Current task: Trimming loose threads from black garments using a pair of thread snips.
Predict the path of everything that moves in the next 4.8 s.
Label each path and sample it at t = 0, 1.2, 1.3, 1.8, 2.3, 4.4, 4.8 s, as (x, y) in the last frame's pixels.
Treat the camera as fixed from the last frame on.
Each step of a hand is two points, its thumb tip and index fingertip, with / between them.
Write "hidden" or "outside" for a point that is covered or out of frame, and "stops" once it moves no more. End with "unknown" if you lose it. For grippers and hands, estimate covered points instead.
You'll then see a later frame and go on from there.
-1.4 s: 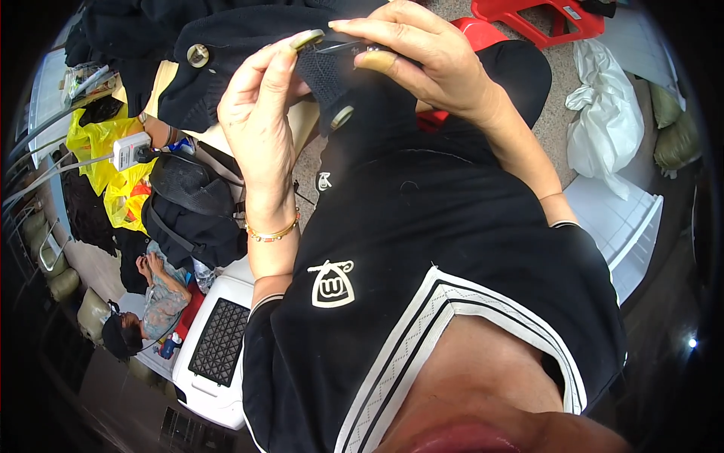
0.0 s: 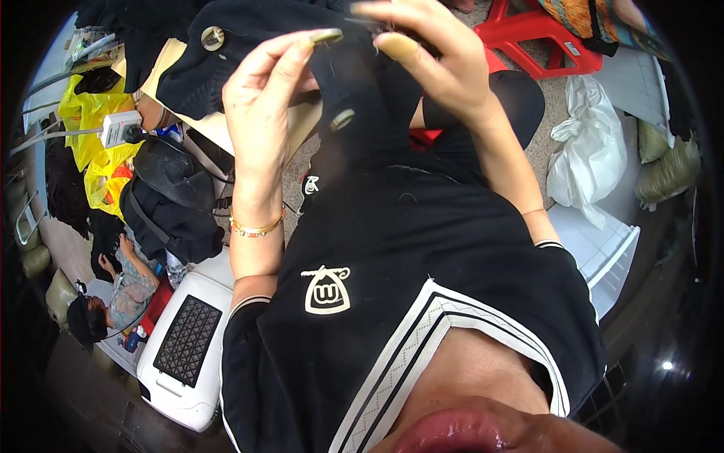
metal thread snips: (382, 31) (406, 42) (383, 54) (383, 67) (369, 65) (407, 59) (402, 56)
black buttoned cardigan: (266, 34) (271, 20) (269, 24) (277, 30) (276, 33) (280, 21) (282, 22)
left hand: (304, 48)/(318, 34) (331, 54)/(321, 24) (329, 56)/(321, 34) (331, 55)/(332, 50) (329, 58)/(325, 50) (351, 44)/(353, 19) (350, 49)/(351, 23)
right hand: (379, 43)/(366, 10) (383, 52)/(379, 17) (376, 70)/(365, 34) (378, 80)/(374, 49) (365, 79)/(365, 46) (401, 71)/(397, 36) (398, 68)/(388, 39)

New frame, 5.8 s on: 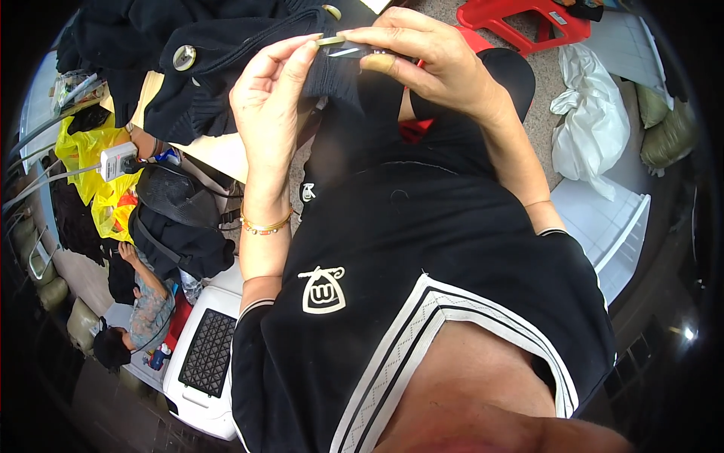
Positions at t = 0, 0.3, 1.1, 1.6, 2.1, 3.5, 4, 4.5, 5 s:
metal thread snips: (370, 51) (368, 50) (373, 54) (370, 48) (378, 50) (451, 29) hidden hidden hidden
black buttoned cardigan: (232, 48) (227, 48) (229, 52) (230, 47) (237, 47) outside (270, 13) (270, 27) (546, 79)
left hand: (307, 51)/(309, 33) (307, 49)/(310, 31) (312, 48)/(316, 33) (312, 47)/(313, 31) (326, 53)/(323, 36) (192, 36)/outside (412, 153)/(480, 160) (359, 180)/(431, 171) unknown
right hand: (370, 66)/(354, 37) (369, 65)/(350, 37) (379, 68)/(358, 37) (367, 68)/(350, 36) (374, 65)/(366, 39) (443, 32)/(423, 28) (353, 91)/(332, 77) (364, 58)/(340, 39) (603, 176)/(591, 156)

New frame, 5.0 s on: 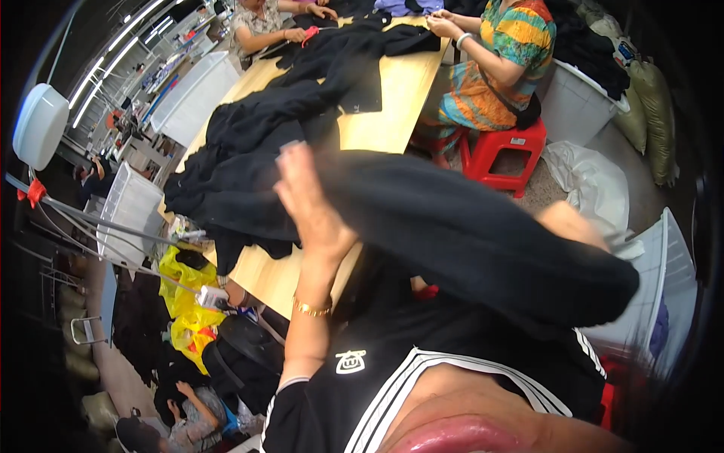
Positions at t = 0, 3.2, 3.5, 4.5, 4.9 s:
metal thread snips: hidden (508, 234) (509, 232) (492, 241) (493, 240)
right hand: (552, 244)/(531, 240) (499, 234)/(496, 235) (499, 232)/(494, 231) (486, 239)/(486, 236) (487, 238)/(486, 235)

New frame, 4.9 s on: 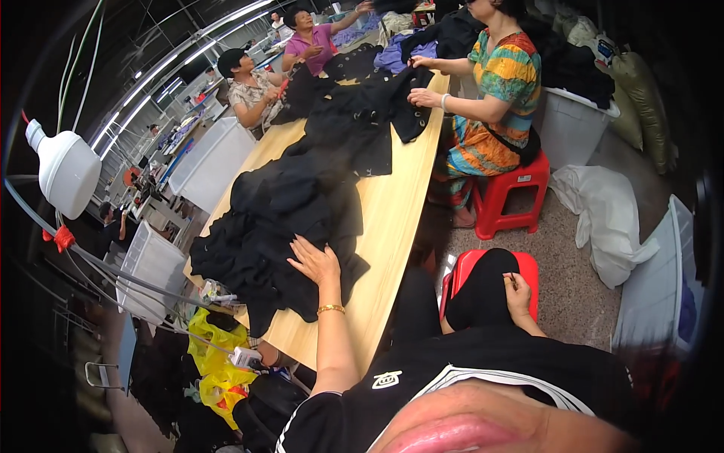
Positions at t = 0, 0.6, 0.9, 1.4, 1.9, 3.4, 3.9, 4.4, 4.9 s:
metal thread snips: (511, 279) (512, 280) (512, 280) (509, 267) (563, 225) (598, 252) (602, 239) (586, 236) (394, 134)
right hand: (506, 278)/(505, 275) (506, 279)/(505, 276) (506, 280)/(505, 277) (500, 268)/(493, 267) (561, 245)/(536, 234) (620, 272)/(594, 282) (618, 259)/(591, 273) (598, 256)/(575, 272) (367, 135)/(327, 102)

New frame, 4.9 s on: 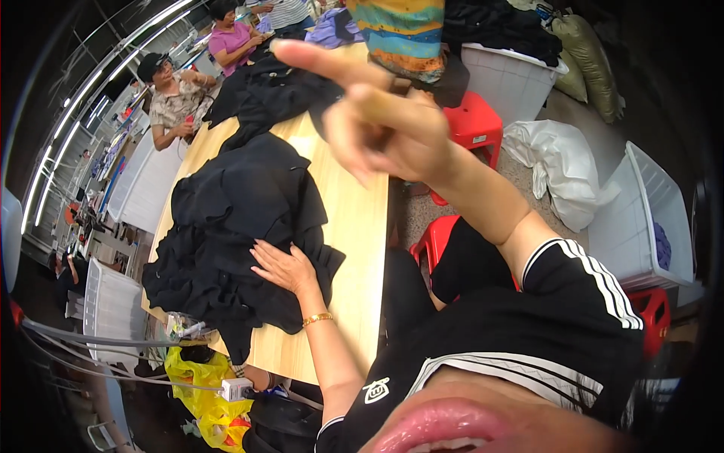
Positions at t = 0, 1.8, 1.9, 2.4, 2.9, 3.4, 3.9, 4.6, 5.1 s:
metal thread snips: (398, 87) (461, 234) (482, 201) (483, 213) (483, 229) (461, 234) (461, 236) (464, 238) (471, 235)
black buttoned cardigan: (260, 193) (260, 193) (260, 193) (260, 193) (260, 193) (260, 193) (260, 193) (260, 193) (255, 216)
right hand: (367, 87)/(293, 55) (450, 236)/(445, 237) (471, 207)/(459, 205) (674, 260)/(676, 273) (467, 253)/(486, 249) (450, 247)/(464, 249) (450, 247)/(462, 250) (453, 247)/(464, 250) (459, 245)/(470, 248)

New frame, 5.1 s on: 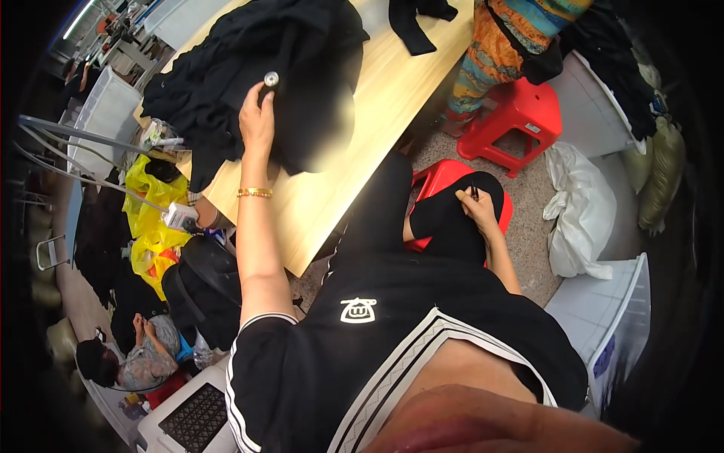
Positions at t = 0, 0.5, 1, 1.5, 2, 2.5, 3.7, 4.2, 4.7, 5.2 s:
metal thread snips: (474, 194) (470, 188) (463, 192) (467, 195) (468, 194) (463, 196) (472, 187) (414, 173) (466, 221) (666, 363)
black buttoned cardigan: (288, 51) (303, 41) (352, 1) outside outside outside outside hidden hidden hidden
black long-sleeved knit garment: hidden hidden hidden (292, 77) (289, 68) (294, 62) (307, 41) (320, 89) (336, 68) (339, 75)
left hand: (267, 94)/(262, 83) (309, 83)/(276, 59) (329, 67)/(315, 58) (274, 17)/(279, 12) (285, 74)/(264, 62) (277, 82)/(272, 63) (282, 153)/(267, 111) (393, 209)/(400, 202) (308, 92)/(319, 88) (294, 106)/(302, 102)
right hand: (459, 194)/(466, 204) (457, 189)/(463, 199) (449, 192)/(454, 203) (448, 191)/(455, 204) (453, 191)/(460, 202) (452, 196)/(457, 203) (459, 187)/(457, 190) (398, 188)/(393, 169) (446, 248)/(441, 235) (634, 389)/(637, 380)

